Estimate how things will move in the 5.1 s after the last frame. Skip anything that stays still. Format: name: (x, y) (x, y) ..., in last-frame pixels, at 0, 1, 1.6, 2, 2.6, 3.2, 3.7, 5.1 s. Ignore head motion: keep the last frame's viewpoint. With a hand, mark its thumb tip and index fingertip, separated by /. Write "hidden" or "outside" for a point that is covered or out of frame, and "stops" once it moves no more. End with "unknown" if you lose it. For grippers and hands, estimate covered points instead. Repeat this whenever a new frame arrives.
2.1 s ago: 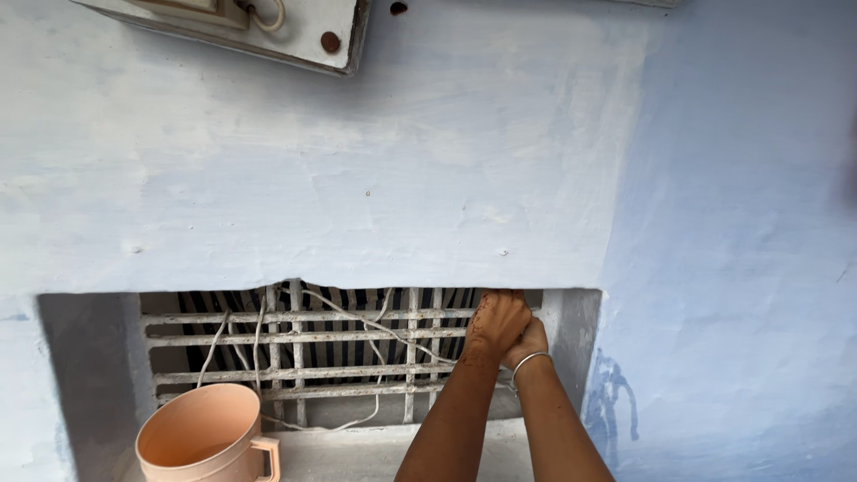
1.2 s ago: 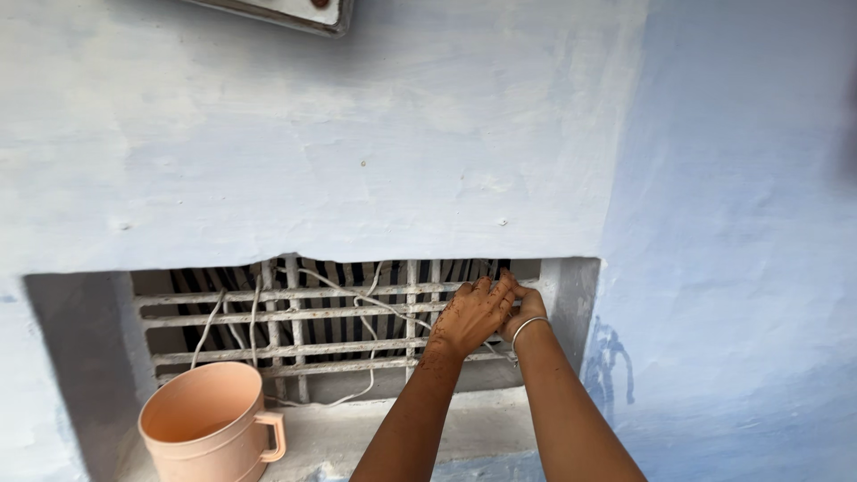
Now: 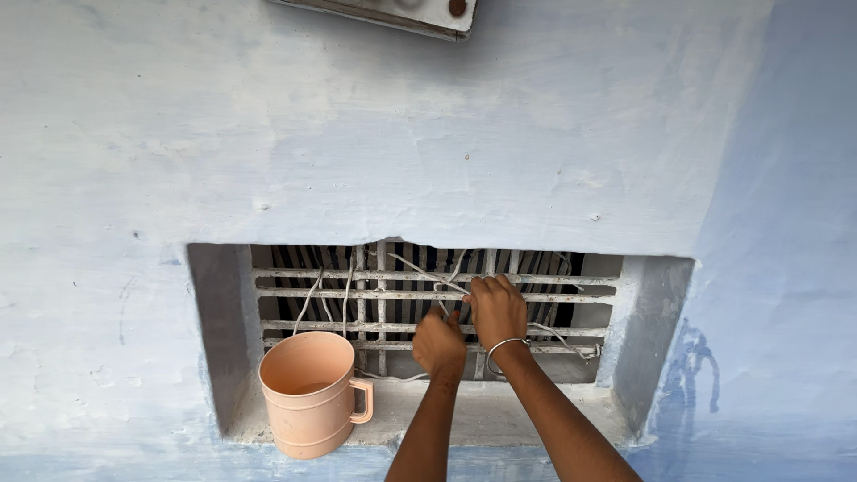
peach plastic mug: (309, 394) (309, 394) (309, 394) (309, 394) (309, 394) (309, 394) (309, 394) (386, 406)
left hand: (451, 314)/(441, 319) (447, 318)/(449, 316) (486, 296)/(483, 284) (483, 294)/(486, 281) (491, 291)/(486, 286) (510, 308)/(501, 291) (470, 327)/(459, 305) (343, 385)/(344, 358)
right hand: (467, 296)/(477, 297) (545, 263)/(553, 263) (566, 268)/(571, 273) (524, 291)/(507, 266) (542, 284)/(535, 275) (545, 312)/(544, 273) (535, 309)/(561, 257) (384, 432)/(390, 440)

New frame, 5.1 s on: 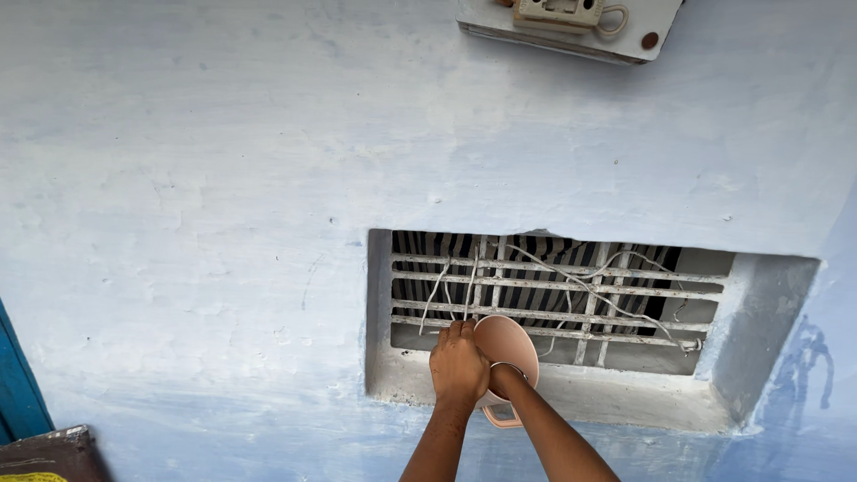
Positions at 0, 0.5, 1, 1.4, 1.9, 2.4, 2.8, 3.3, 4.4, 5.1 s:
peach plastic mug: (503, 367) (460, 354) (463, 353) (466, 356) (455, 360) stops
left hand: (470, 346)/(467, 324) (433, 329)/(422, 314) (476, 331)/(456, 297) (467, 333)/(454, 302) (422, 330)/(422, 315) (413, 330)/(417, 318) (417, 331)/(421, 321) (419, 332)/(423, 321) stops
right hand: (487, 393)/(493, 400) (468, 255)/(462, 270) (481, 282)/(489, 253) (482, 288)/(489, 277) (454, 349)/(451, 361) (471, 288)/(460, 297) (498, 286)/(484, 254) (518, 286)/(512, 257) (449, 373)/(448, 381) (463, 274)/(454, 272)

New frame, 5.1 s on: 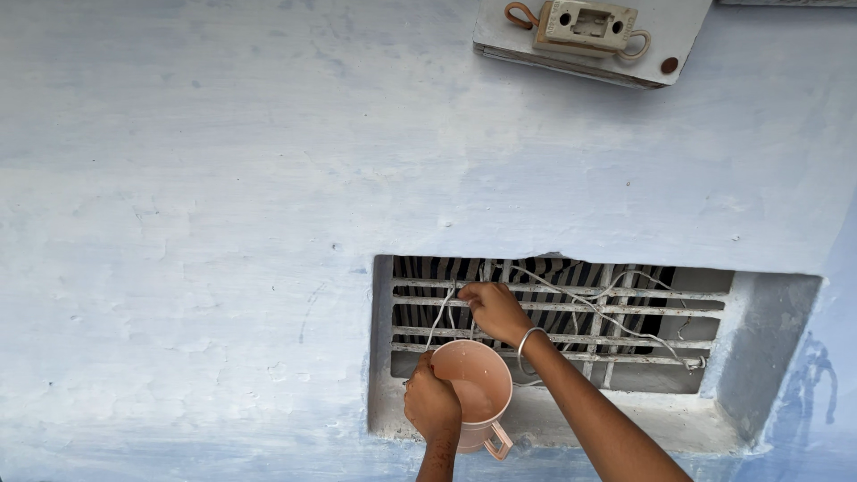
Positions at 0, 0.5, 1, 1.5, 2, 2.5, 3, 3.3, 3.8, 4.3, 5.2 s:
peach plastic mug: (470, 398) (469, 401) (467, 405) (473, 399) (474, 401) (476, 394) (479, 396) (467, 398) (469, 393) (502, 392) (492, 392)
left hand: (432, 376)/(433, 356) (431, 381)/(429, 355) (431, 386)/(429, 358) (435, 383)/(436, 359) (436, 378)/(436, 357) (440, 367)/(435, 360) (449, 367)/(444, 366) (431, 360)/(430, 348) (433, 370)/(435, 350) (474, 356)/(486, 339) (473, 351)/(472, 347)
right hand: (472, 306)/(462, 303) (466, 322)/(461, 283) (461, 324)/(458, 290) (463, 406)/(461, 416) (456, 332)/(443, 341) (428, 315)/(421, 272) (419, 326)/(414, 276) (440, 338)/(438, 295) (458, 399)/(462, 400) (472, 403)/(472, 400) (482, 339)/(491, 297)

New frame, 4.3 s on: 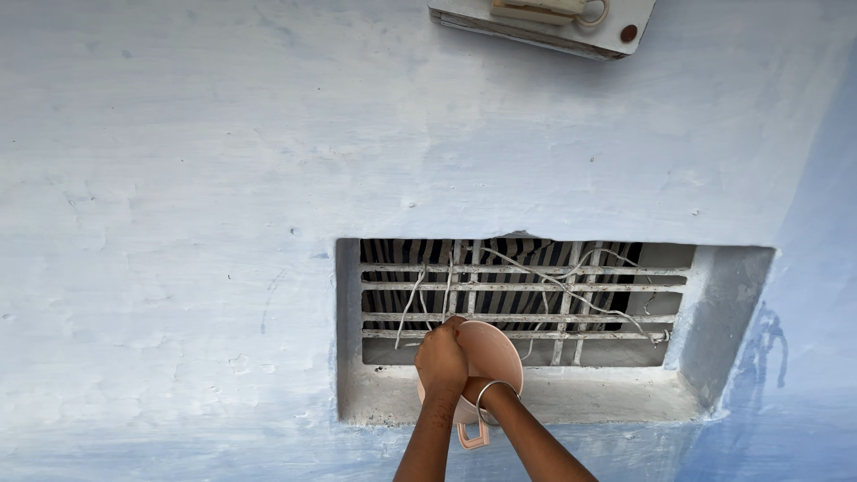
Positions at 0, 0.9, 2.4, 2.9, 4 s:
left hand: (448, 340)/(460, 322) (447, 334)/(446, 330) (467, 337)/(471, 331) (451, 335)/(456, 325) (456, 332)/(460, 325)
right hand: (447, 385)/(448, 383) (455, 322)/(464, 280) (477, 373)/(473, 377) (500, 288)/(481, 280) (521, 307)/(525, 284)

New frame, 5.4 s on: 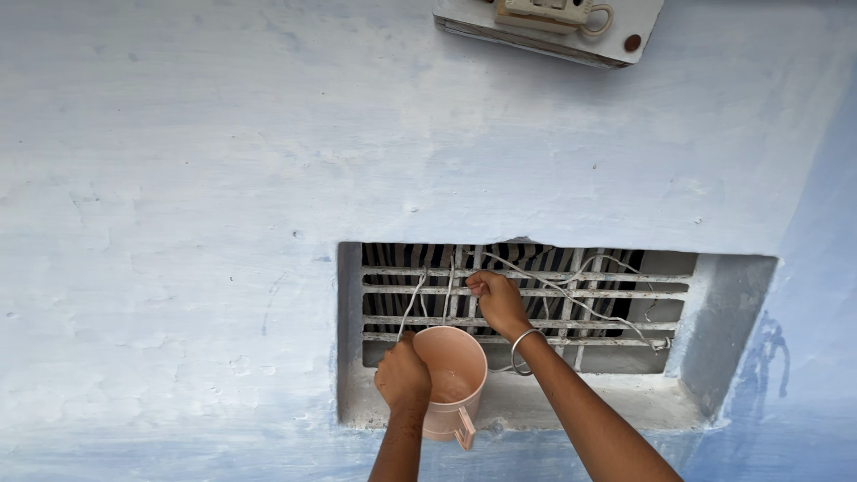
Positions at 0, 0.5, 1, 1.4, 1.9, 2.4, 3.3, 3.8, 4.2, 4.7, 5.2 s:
peach plastic mug: (447, 384) (449, 385) (448, 382) (450, 384) (446, 385) (490, 400) (589, 385) stops
left hand: (412, 350)/(416, 343) (415, 350)/(419, 344) (414, 351)/(418, 341) (416, 350)/(420, 340) (415, 357)/(416, 342) (458, 364)/(471, 344) (556, 345)/(555, 332) (551, 347)/(549, 334) stops
right hand: (486, 292)/(469, 285) (475, 326)/(468, 288) (468, 321)/(461, 285) (458, 323)/(457, 289) (460, 320)/(474, 293) (475, 419)/(484, 425) (641, 295)/(621, 290) (633, 312)/(628, 290) (644, 315)/(636, 291) stops

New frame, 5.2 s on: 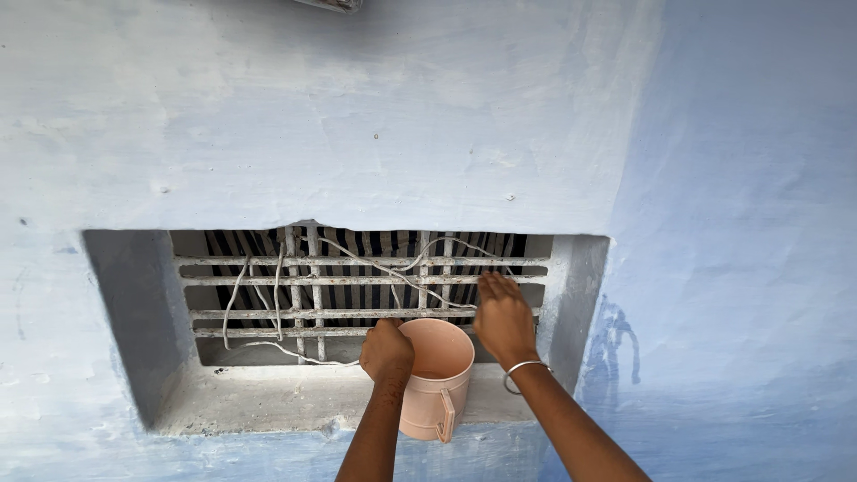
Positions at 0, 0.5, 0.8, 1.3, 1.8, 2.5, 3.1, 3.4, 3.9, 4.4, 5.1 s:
left hand: (397, 339)/(401, 329) (395, 339)/(401, 330) (398, 338)/(405, 329) (399, 335)/(397, 322) (399, 335)/(399, 330) (396, 339)/(396, 325) (397, 338)/(397, 323) (400, 337)/(401, 329) (398, 336)/(400, 327) (423, 334)/(428, 324) (400, 346)/(405, 330)
right hand: (489, 300)/(485, 276) (475, 312)/(470, 308) (432, 363)/(426, 371) (414, 347)/(411, 354) (416, 312)/(426, 274) (435, 309)/(449, 272) (421, 316)/(429, 272) (417, 325)/(414, 274) (428, 311)/(431, 280) (429, 368)/(433, 374) (443, 303)/(433, 312)

